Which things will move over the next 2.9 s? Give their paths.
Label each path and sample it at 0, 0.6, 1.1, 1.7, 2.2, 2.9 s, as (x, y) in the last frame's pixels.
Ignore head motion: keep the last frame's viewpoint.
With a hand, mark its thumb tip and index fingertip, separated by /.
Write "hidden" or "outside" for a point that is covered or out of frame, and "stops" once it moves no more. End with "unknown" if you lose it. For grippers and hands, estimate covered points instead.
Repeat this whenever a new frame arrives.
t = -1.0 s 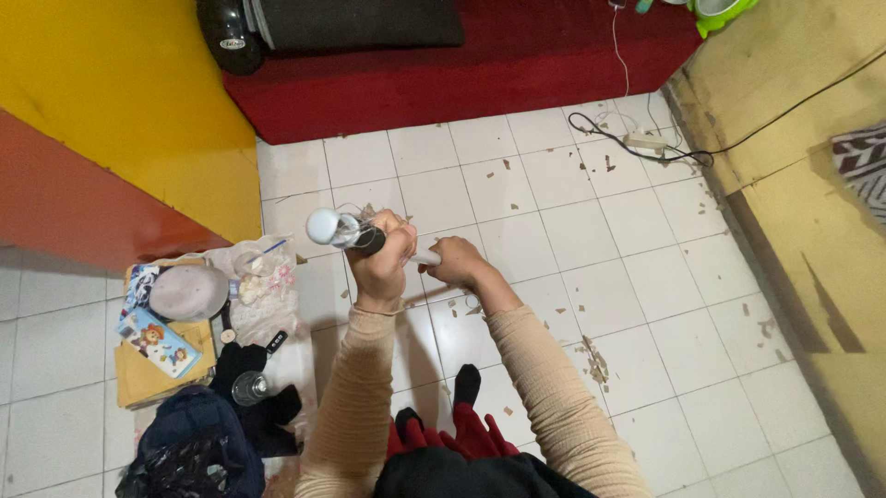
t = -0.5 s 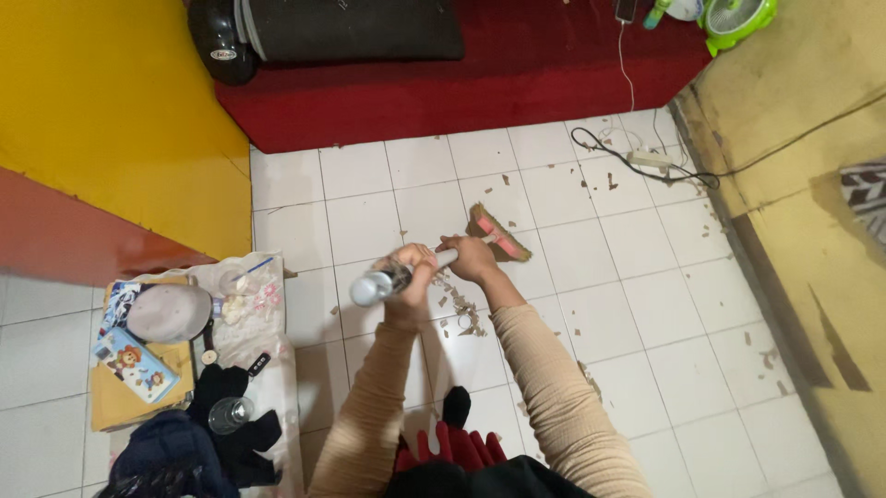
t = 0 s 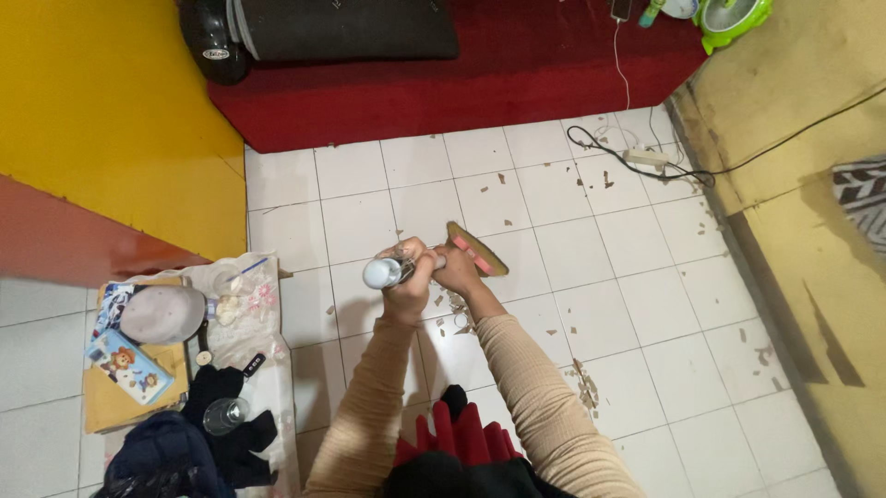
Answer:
broom with grey handle and pink head: (438, 261) (422, 324) (442, 285) (470, 225) (426, 246) (341, 270)
left hand: (430, 253)/(418, 271) (413, 335)/(406, 354) (415, 283)/(401, 300) (461, 213)/(455, 227) (410, 236)/(389, 248) (292, 276)/(280, 295)
right hand: (428, 269)/(429, 259) (417, 316)/(422, 309) (438, 281)/(444, 281) (460, 227)/(465, 230) (424, 253)/(426, 247) (353, 265)/(360, 260)

